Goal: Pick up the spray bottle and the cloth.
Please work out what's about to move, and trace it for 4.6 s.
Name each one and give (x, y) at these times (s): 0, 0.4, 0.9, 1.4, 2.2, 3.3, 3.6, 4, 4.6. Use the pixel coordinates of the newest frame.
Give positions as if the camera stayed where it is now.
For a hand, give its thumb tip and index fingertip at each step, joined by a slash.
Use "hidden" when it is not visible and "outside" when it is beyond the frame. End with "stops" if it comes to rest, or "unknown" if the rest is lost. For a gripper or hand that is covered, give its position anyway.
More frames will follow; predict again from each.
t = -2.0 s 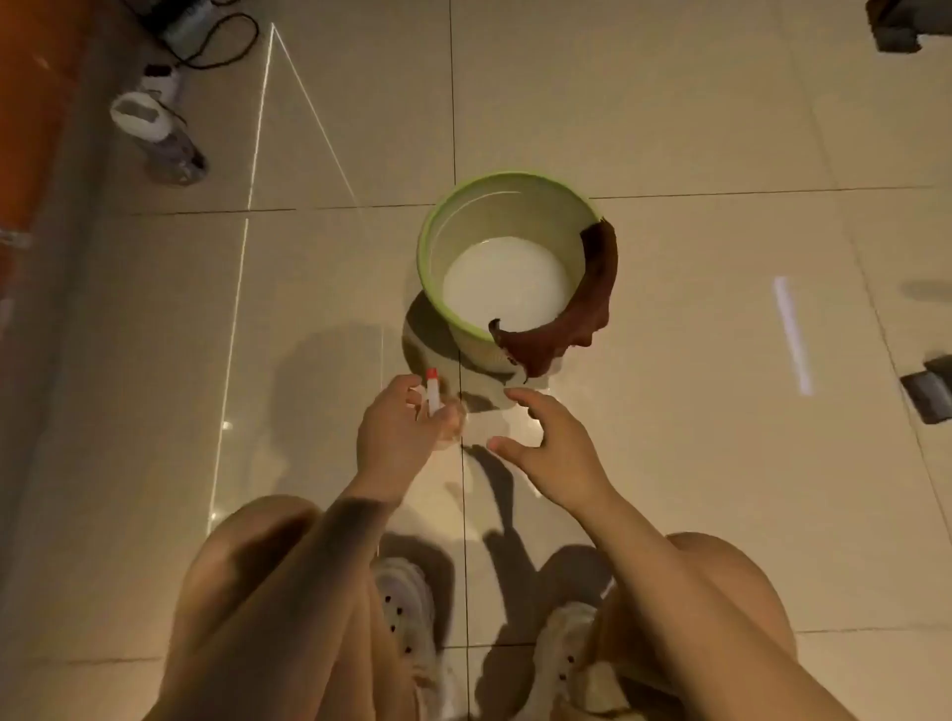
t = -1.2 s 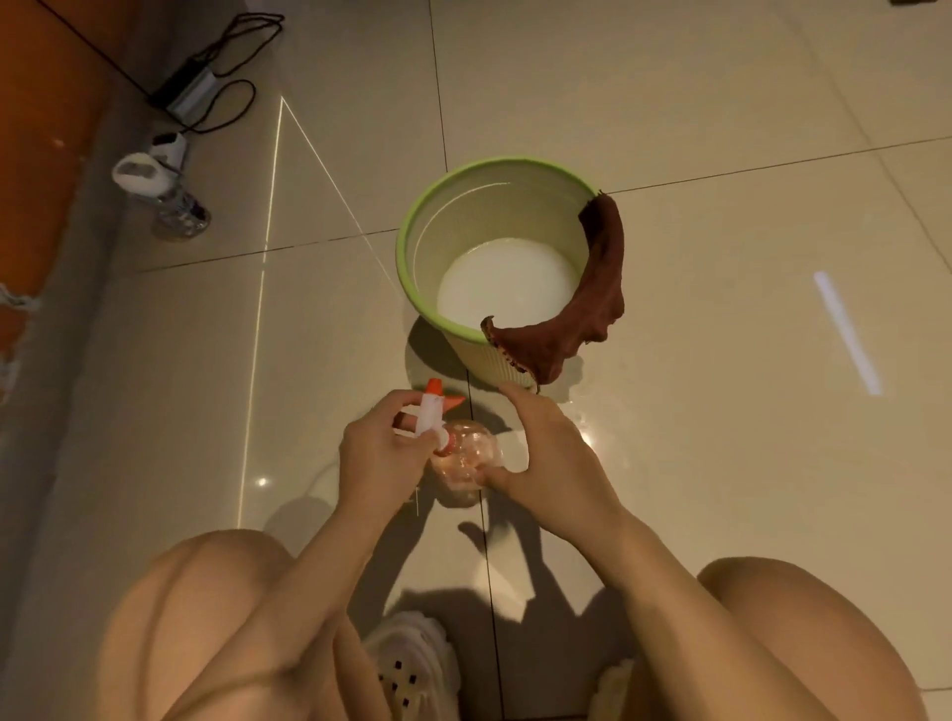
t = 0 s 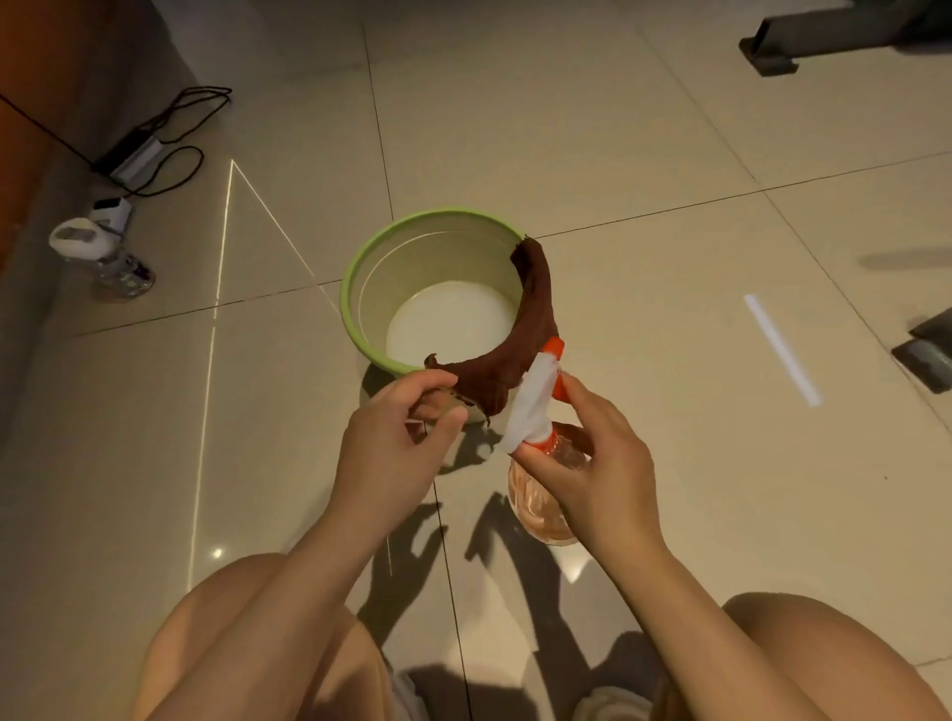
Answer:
pink spray bottle with white and red nozzle: (540, 468) (602, 472) (574, 452) (566, 450) (555, 440) (581, 456) hidden hidden hidden
dark brown cloth: (513, 345) (526, 336) (492, 345) (455, 374) (440, 375) (491, 393) hidden hidden hidden
left hand: (459, 405)/(460, 375) (463, 399)/(481, 365) (432, 331)/(449, 315) (408, 305)/(417, 305) (403, 372)/(399, 361) (462, 373)/(465, 371) unknown
right hand: (512, 439)/(551, 367) (571, 440)/(615, 378) (545, 433)/(585, 367) (539, 432)/(580, 364) (526, 428)/(566, 358) (568, 445)/(631, 363) unknown

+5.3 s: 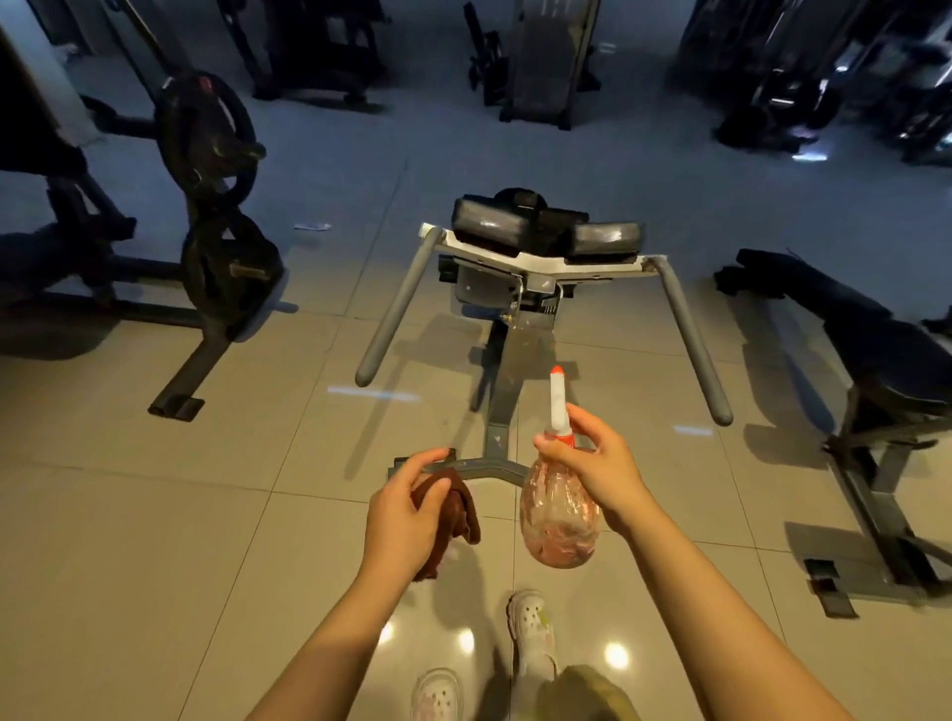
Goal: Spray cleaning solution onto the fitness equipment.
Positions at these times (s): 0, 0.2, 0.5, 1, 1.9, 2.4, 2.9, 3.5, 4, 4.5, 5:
pink spray bottle with white and red nozzle: (559, 500) (553, 455) (597, 413) (604, 414) (589, 381) (600, 366) (520, 353) (509, 363) (544, 472) (500, 484) (509, 492)
dark brown cloth: (449, 517) (482, 490) (553, 448) (546, 451) (546, 467) (571, 450) (469, 436) (440, 427) (475, 471) (429, 474) (431, 472)
left hand: (443, 483)/(453, 454) (470, 463)/(482, 451) (573, 420)/(563, 407) (554, 424)/(546, 408) (546, 428)/(558, 409) (563, 420)/(567, 397) (458, 408)/(467, 403) (424, 412)/(433, 407) (466, 466)/(472, 458) (418, 470)/(420, 466) (422, 467)/(424, 463)
right hand: (533, 437)/(548, 399) (537, 401)/(545, 379) (565, 364)/(565, 354) (577, 372)/(580, 368) (573, 346)/(581, 317) (597, 319)/(603, 314) (502, 313)/(505, 298) (491, 325)/(495, 317) (519, 433)/(527, 437) (467, 455)/(480, 458) (485, 458)/(497, 458)

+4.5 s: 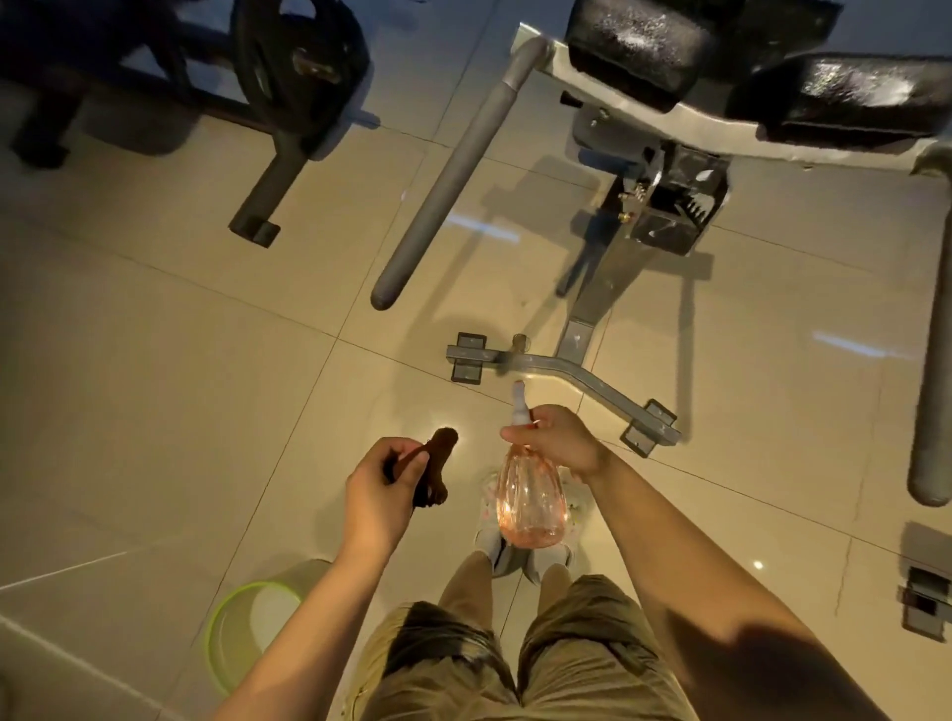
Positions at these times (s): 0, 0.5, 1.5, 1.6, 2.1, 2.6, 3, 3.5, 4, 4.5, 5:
pink spray bottle with white and red nozzle: (530, 488) (541, 495) (867, 611) (910, 605) outside outside outside outside outside outside outside
dark brown cloth: (433, 468) (435, 467) (720, 480) (752, 493) (932, 692) outside outside outside outside outside outside
left hand: (421, 457)/(423, 455) (426, 455)/(428, 454) (717, 456)/(726, 461) (742, 470)/(757, 472) (906, 621)/(942, 628) (941, 610)/outside outside outside outside outside outside
right hand: (498, 436)/(514, 443) (522, 441)/(540, 442) (888, 527)/(908, 516) (930, 527)/outside outside outside outside outside outside outside outside

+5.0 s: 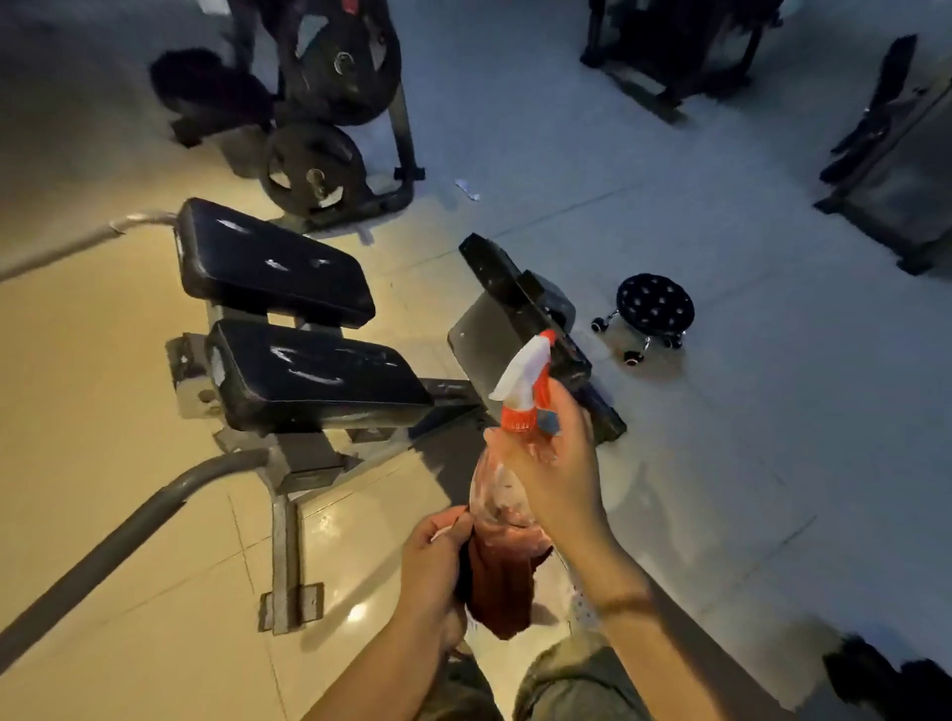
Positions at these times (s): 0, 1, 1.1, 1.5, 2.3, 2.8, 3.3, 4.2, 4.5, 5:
pink spray bottle with white and red nozzle: (506, 476) (551, 449) (548, 442) (578, 396) (600, 326) (552, 306) (475, 281) (515, 302) (535, 319) (580, 387)
dark brown cloth: (503, 583) (579, 525) (568, 515) (552, 480) (642, 425) (630, 421) (555, 399) (545, 389) (575, 390) (597, 457)
left hand: (471, 521)/(480, 518) (544, 507)/(535, 502) (533, 501)/(524, 496) (527, 487)/(518, 486) (623, 437)/(610, 432) (600, 422)/(597, 424) (534, 403)/(527, 403) (531, 389)/(523, 389) (564, 396)/(559, 391) (589, 467)/(585, 462)
right hand: (483, 427)/(530, 371) (483, 439)/(471, 414) (480, 438)/(475, 408) (524, 401)/(505, 388) (564, 325)/(532, 325) (513, 293)/(497, 296) (435, 267)/(415, 265) (479, 282)/(464, 286) (502, 300)/(482, 302) (548, 386)/(536, 371)

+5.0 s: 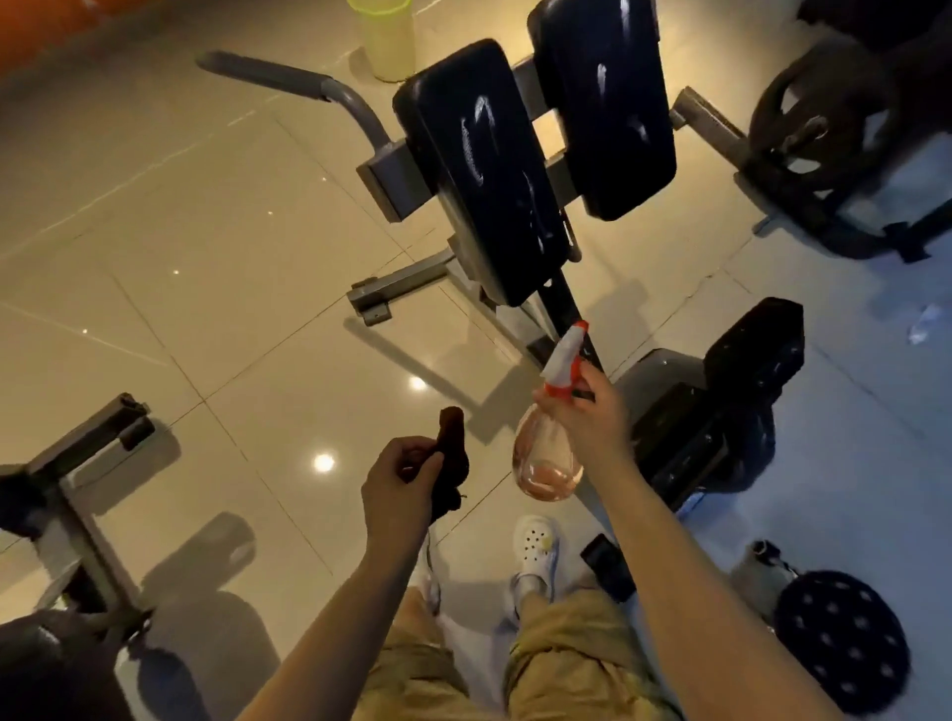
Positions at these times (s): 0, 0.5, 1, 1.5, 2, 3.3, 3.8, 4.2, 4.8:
pink spray bottle with white and red nozzle: (547, 439) (472, 438) (481, 419) (491, 427) (507, 435) (449, 367) (449, 342) (444, 351) (455, 406)
dark brown cloth: (449, 464) (418, 439) (441, 420) (450, 417) (459, 429) (423, 414) stops
left hand: (436, 456)/(438, 447) (411, 427)/(411, 422) (440, 396)/(439, 392) (451, 401)/(450, 397) (464, 409)/(464, 406) (422, 397)/(423, 394) stops
right hand: (533, 393)/(551, 376) (464, 413)/(491, 389) (476, 395)/(486, 388) (493, 405)/(505, 403) (510, 414)/(525, 407) (443, 340)/(452, 330) (437, 321)/(450, 303) (434, 332)/(448, 311) (449, 382)/(456, 371)

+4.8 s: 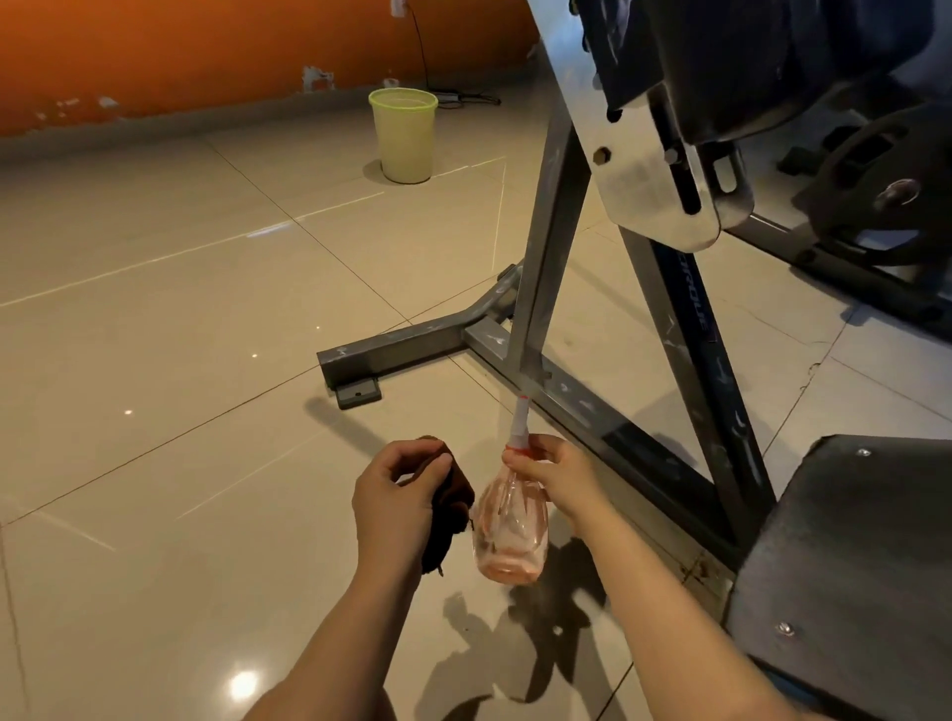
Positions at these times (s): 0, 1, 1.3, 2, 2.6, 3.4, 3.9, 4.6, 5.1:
pink spray bottle with white and red nozzle: (512, 516) (641, 636) (659, 681) (724, 695) outside outside outside outside outside
dark brown cloth: (448, 508) (610, 565) (613, 601) (643, 645) (648, 618) (609, 594) (625, 603) (683, 606) (660, 600)
left hand: (443, 457)/(445, 444) (622, 530)/(627, 518) (640, 565)/(647, 553) (653, 592)/(688, 620) (673, 573)/(696, 577) (632, 569)/(630, 563) (655, 577)/(655, 573) (703, 584)/(705, 579) (682, 575)/(687, 576)
right hand: (501, 455)/(511, 439) (669, 570)/(683, 575) (697, 616)/(708, 621) (778, 635)/(791, 644) (873, 708)/(908, 710) (704, 653)/(712, 646) (725, 671)/(737, 654) (804, 675)/(806, 666) (772, 711)/(814, 688)

